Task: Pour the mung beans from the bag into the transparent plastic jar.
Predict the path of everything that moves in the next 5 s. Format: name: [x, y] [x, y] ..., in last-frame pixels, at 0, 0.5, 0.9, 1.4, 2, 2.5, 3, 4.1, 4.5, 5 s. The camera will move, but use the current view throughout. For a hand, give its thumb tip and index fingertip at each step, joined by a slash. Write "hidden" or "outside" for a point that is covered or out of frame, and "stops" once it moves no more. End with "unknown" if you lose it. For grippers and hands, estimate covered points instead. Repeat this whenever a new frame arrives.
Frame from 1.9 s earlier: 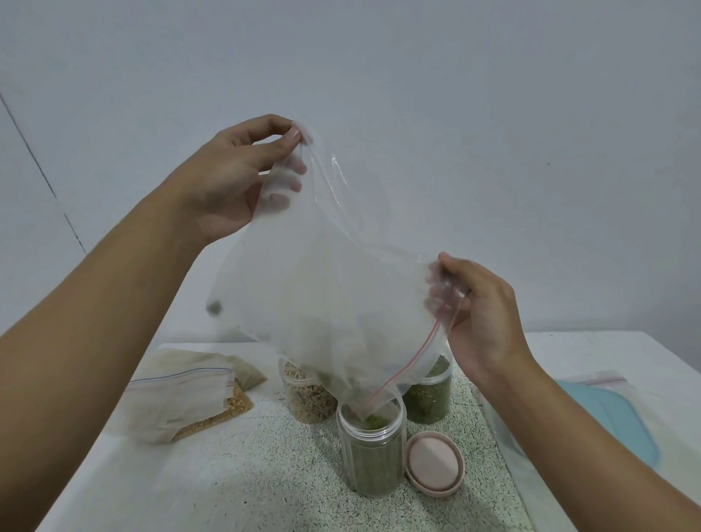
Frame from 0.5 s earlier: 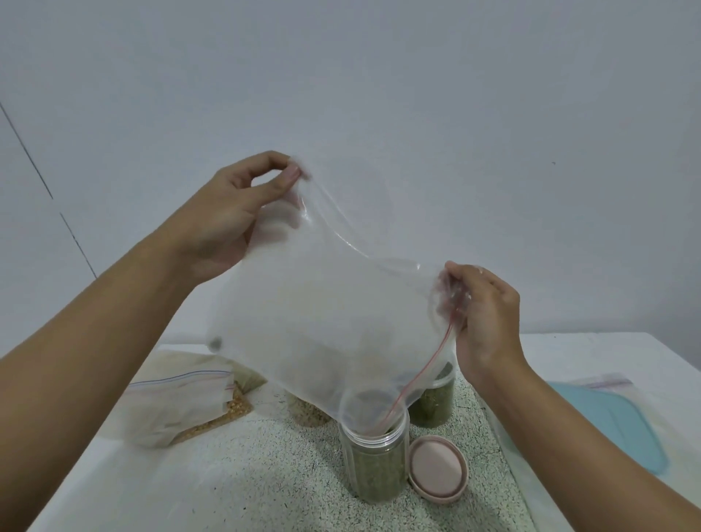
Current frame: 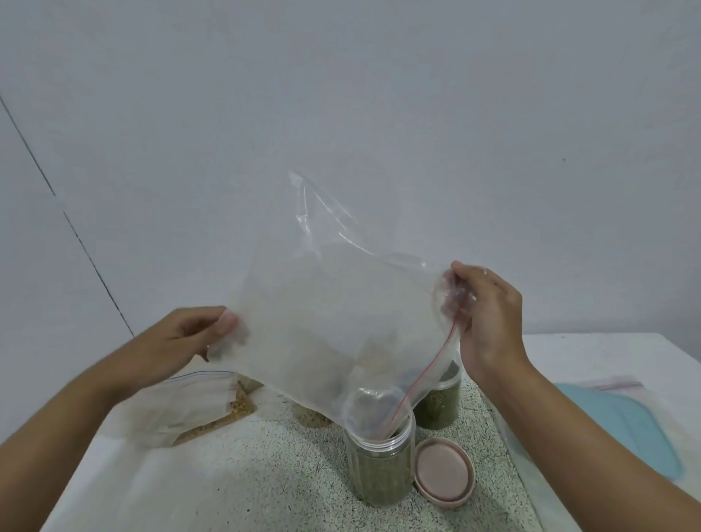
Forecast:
clear zip bag with red seal: [337, 313] [333, 319] [340, 313] [340, 315] [342, 312] [339, 310] [337, 305] [328, 297] [338, 291] [333, 288]
left hand: [235, 306]/[252, 335] [235, 319]/[235, 333] [240, 308]/[232, 328] [223, 294]/[199, 333] [243, 321]/[216, 335] [238, 304]/[221, 326] [236, 310]/[232, 314] [242, 291]/[244, 302] [255, 288]/[250, 303] [246, 289]/[248, 296]
right hand: [451, 265]/[454, 278] [445, 263]/[450, 278] [452, 260]/[455, 280] [457, 260]/[459, 274] [456, 262]/[459, 275] [458, 260]/[461, 278] [466, 258]/[464, 282] [456, 243]/[449, 265] [454, 259]/[450, 279] [458, 250]/[453, 270]

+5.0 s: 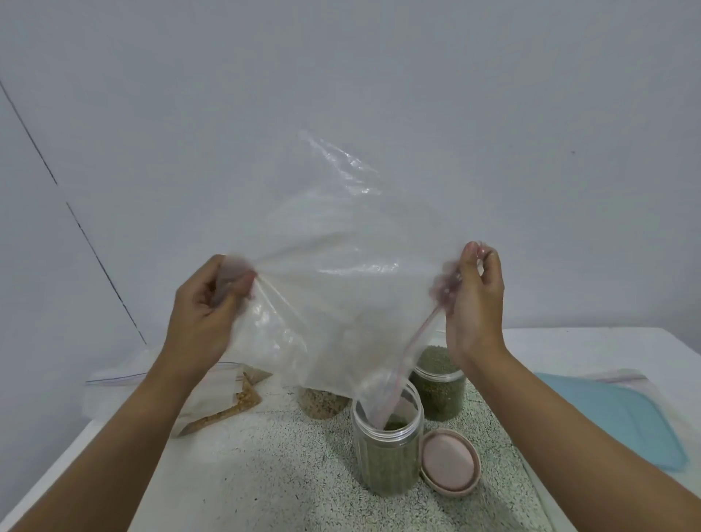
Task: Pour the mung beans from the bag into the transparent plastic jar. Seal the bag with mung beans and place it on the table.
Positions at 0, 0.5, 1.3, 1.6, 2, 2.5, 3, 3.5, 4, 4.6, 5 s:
clear zip bag with red seal: [345, 280] [342, 282] [343, 288] [346, 295] [349, 300] [335, 325] [336, 310] [300, 303] [331, 310] [547, 354] [624, 415]
left hand: [258, 279]/[259, 287] [263, 275]/[266, 287] [271, 279]/[277, 292] [267, 285]/[271, 296] [240, 313]/[244, 317] [248, 346]/[236, 332] [286, 232]/[293, 224] [324, 185]/[307, 216] [351, 160]/[359, 182] [458, 226]/[471, 228] [536, 305]/[538, 295]
right hand: [471, 242]/[466, 262] [463, 239]/[455, 261] [435, 251]/[445, 277] [441, 242]/[451, 266] [449, 229]/[457, 243] [412, 251]/[419, 235] [371, 227]/[372, 220] [363, 202]/[369, 205] [429, 305]/[423, 310] [614, 269]/[608, 266] [663, 318]/[635, 318]

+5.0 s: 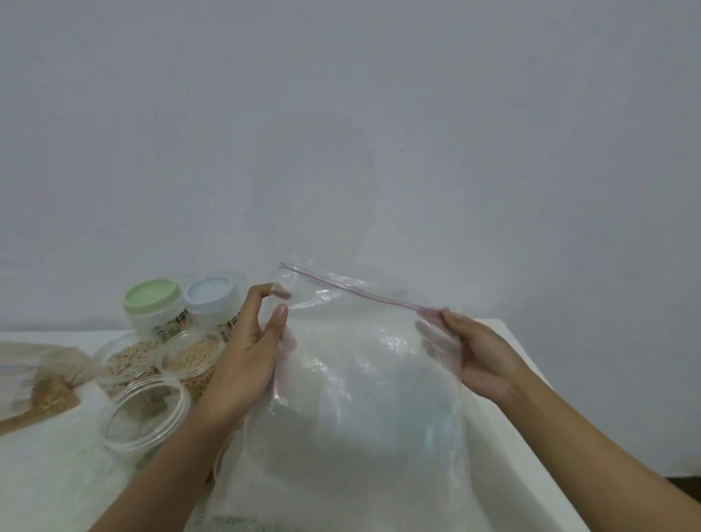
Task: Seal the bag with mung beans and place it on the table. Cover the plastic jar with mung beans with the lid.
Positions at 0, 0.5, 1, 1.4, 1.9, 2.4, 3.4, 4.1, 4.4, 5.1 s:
clear zip bag with red seal: [356, 411] [421, 477] [430, 496] [448, 504] [423, 482] [416, 471] [399, 453] stops
rectangular container with teal lid: [400, 411] [400, 411] [400, 411] [388, 414] [371, 309] [388, 393] [376, 402] stops
tall clear jar of mung beans: [153, 428] [153, 428] [153, 428] [153, 428] [153, 428] [153, 428] [153, 428] [157, 446] stops
round pink lid: [252, 462] [252, 462] [252, 462] [252, 462] [252, 462] [252, 462] [252, 462] [247, 465] [257, 468] [271, 471]
left hand: [284, 305]/[291, 295] [324, 370]/[343, 393] [332, 352]/[352, 391] [353, 378]/[352, 383] [323, 276]/[326, 278] [338, 359]/[340, 365] [313, 394]/[317, 399] [145, 390]/[159, 378] [136, 388]/[158, 376] [138, 388]/[160, 378]
right hand: [439, 314]/[421, 314] [458, 367]/[456, 368] [460, 383]/[458, 386] [456, 384]/[454, 385] [461, 369]/[458, 370] [446, 370]/[447, 360] [394, 393]/[387, 386] [220, 449]/[231, 444] [226, 456]/[230, 440] [231, 474]/[228, 431]

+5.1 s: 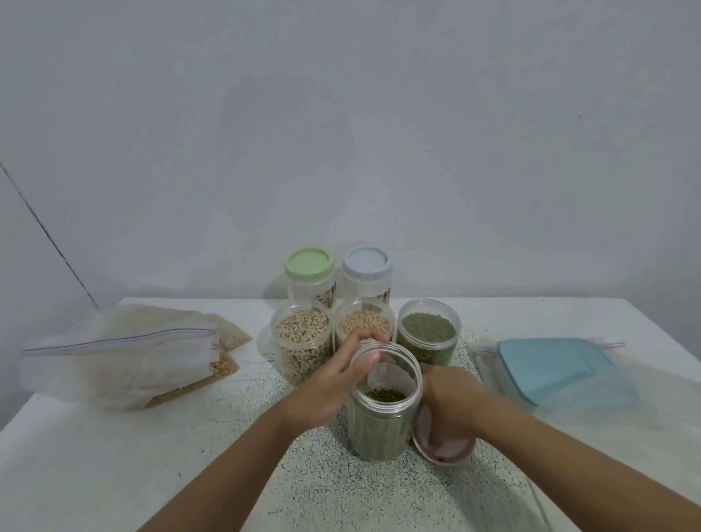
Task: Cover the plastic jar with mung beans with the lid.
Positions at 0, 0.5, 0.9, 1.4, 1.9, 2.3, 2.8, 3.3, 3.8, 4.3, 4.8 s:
tall clear jar of mung beans: [382, 406] [385, 405] [356, 385] [357, 394] [353, 404] [354, 407] [358, 407] [359, 408] [356, 407] [358, 408] [359, 402]
round pink lid: [441, 435] [427, 387] [412, 351] [370, 332] [350, 366] [350, 366] [357, 364] [357, 366] [353, 364] [353, 363] [366, 356]
left hand: [379, 351]/[388, 343] [405, 406]/[388, 343] [372, 397]/[369, 330] [367, 411]/[360, 332] [370, 406]/[369, 329] [370, 409]/[356, 335] [372, 407]/[363, 353] [366, 412]/[365, 347] [367, 410]/[366, 345] [370, 413]/[361, 342] [330, 388]/[337, 360]
right hand: [430, 437]/[407, 396] [406, 376]/[406, 378] [397, 332]/[389, 331] [353, 334]/[350, 303] [324, 393]/[315, 354] [333, 390]/[318, 357] [325, 364]/[364, 325] [324, 377]/[323, 341] [327, 388]/[323, 350] [320, 372]/[342, 336] [342, 393]/[352, 318]

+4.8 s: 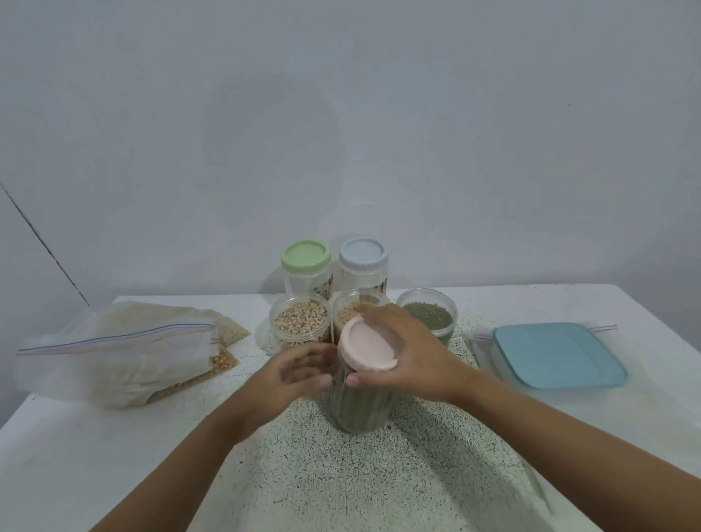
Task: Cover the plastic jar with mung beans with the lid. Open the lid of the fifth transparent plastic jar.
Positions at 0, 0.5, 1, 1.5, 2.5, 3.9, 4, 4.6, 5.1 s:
tall clear jar of mung beans: [363, 389] [378, 398] [433, 313] [442, 234] [415, 279] stops
round pink lid: [369, 343] [378, 349] [448, 248] [460, 180] hidden [411, 250] stops
empty clear jar with label: [364, 280] [364, 280] [364, 280] [364, 280] [364, 280] [294, 338] [291, 362] [301, 389] [306, 397]
round pale blue lid: [363, 255] [363, 255] [363, 255] [363, 255] [363, 255] [281, 275] [280, 306] [285, 342] [288, 351]
left hand: [333, 377]/[339, 349] [346, 338]/[363, 347] [406, 236]/[414, 271] [422, 172]/[431, 197] [359, 227]/[352, 231] [294, 358]/[305, 287] [290, 384]/[297, 308] [306, 408]/[305, 334] [305, 403]/[308, 338]
right hand: [346, 381]/[353, 308] [356, 387]/[372, 324] [416, 280]/[435, 227] [432, 205]/[449, 165] [375, 258]/[376, 221] [260, 310]/[263, 240] [260, 341]/[256, 265] [243, 363]/[266, 329] [256, 377]/[263, 346]

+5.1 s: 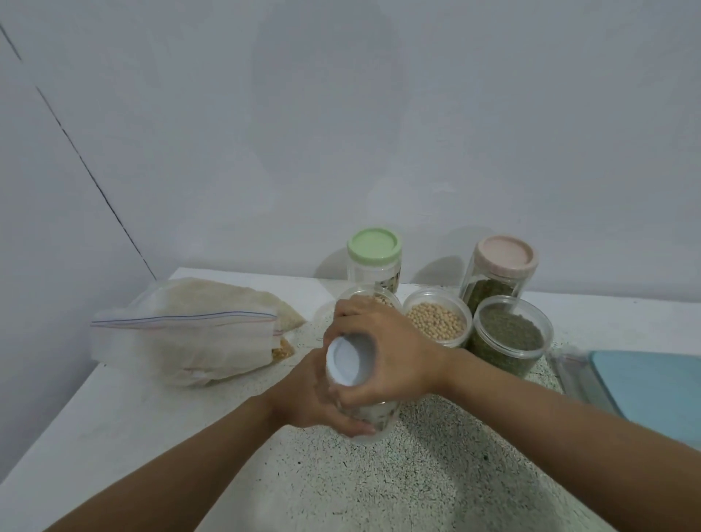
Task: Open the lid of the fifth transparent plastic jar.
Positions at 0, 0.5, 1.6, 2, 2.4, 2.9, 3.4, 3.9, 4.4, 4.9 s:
empty clear jar with label: [365, 404] [372, 407] [372, 406] [369, 407] [368, 404] [367, 404] [369, 403] [368, 393] [384, 390] [396, 395]
round pale blue lid: [355, 360] [365, 361] [365, 362] [363, 361] [361, 361] [362, 360] [362, 357] [395, 339] [462, 412] [456, 437]
left hand: [366, 415]/[374, 344] [380, 425]/[388, 348] [381, 426]/[392, 332] [381, 426]/[388, 360] [377, 424]/[385, 367] [381, 425]/[384, 365] [377, 423]/[382, 373] [376, 424]/[383, 352] [396, 442]/[387, 352] [400, 454]/[401, 359]
right hand: [323, 391]/[329, 352] [338, 393]/[336, 340] [336, 396]/[327, 386] [323, 373]/[344, 322] [315, 365]/[342, 313] [319, 370]/[348, 319] [320, 375]/[352, 320] [371, 376]/[358, 315] [449, 388]/[444, 365] [446, 410]/[438, 390]

